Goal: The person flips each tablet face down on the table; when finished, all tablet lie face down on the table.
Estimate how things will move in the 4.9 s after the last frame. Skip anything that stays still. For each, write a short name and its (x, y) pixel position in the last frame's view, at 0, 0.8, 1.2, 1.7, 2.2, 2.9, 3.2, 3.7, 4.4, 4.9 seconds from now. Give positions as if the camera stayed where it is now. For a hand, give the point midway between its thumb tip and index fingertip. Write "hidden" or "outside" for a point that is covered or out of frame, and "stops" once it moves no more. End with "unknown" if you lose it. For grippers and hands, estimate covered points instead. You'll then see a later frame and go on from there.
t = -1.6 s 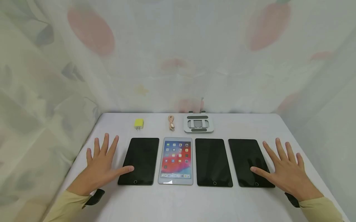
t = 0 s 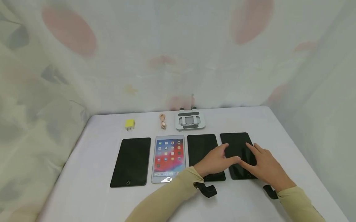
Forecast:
dark gray tablet: (240, 155) (240, 155) (239, 155) (236, 153) (234, 152) (232, 152) (230, 152) (228, 152) stops
left hand: (231, 152) (232, 153) (230, 150) (225, 145) (225, 143) (224, 139) (223, 138) stops
right hand: (240, 154) (239, 153) (239, 152) (235, 150) (230, 151) (227, 149) (226, 149) stops

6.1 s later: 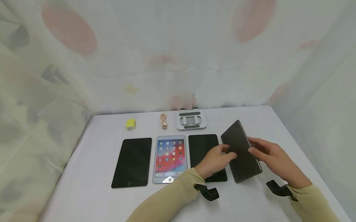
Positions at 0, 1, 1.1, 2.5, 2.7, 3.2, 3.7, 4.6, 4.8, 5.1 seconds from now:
dark gray tablet: (207, 157) (207, 157) (207, 157) (207, 157) (207, 157) (207, 157) (205, 156) (203, 155) (202, 154) (200, 154)
left hand: (230, 152) (231, 156) (231, 156) (190, 152) (192, 153) (193, 152) (190, 149) (187, 144) (186, 143) (185, 141)
right hand: (245, 144) (256, 150) (255, 151) (209, 145) (207, 146) (206, 145) (203, 146) (200, 147) (198, 147) (195, 147)

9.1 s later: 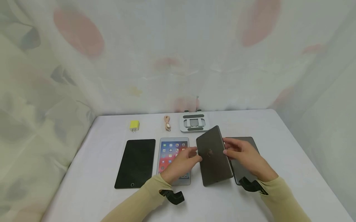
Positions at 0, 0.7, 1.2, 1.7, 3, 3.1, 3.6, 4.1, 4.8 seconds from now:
right hand: (219, 146) (220, 149) (219, 152) (218, 153) (178, 148) (175, 152) stops

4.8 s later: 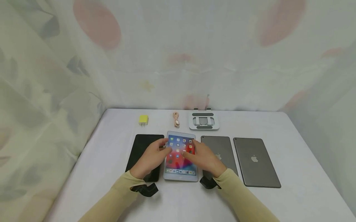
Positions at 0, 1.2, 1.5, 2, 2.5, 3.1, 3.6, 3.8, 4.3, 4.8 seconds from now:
left hand: (166, 145) (166, 140) (166, 139) (168, 139) (169, 138) (169, 139) (169, 139) (169, 139) (170, 140) (174, 141)
right hand: (183, 149) (178, 148) (178, 147) (177, 148) (175, 147) (173, 148) (170, 148) (170, 147) (170, 146) (174, 145)

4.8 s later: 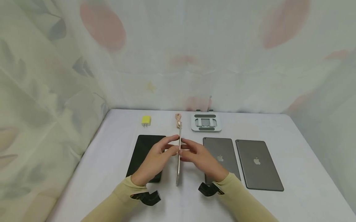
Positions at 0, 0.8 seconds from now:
white and gold tablet: (179, 155) (188, 156)
right hand: (176, 146) (193, 148)

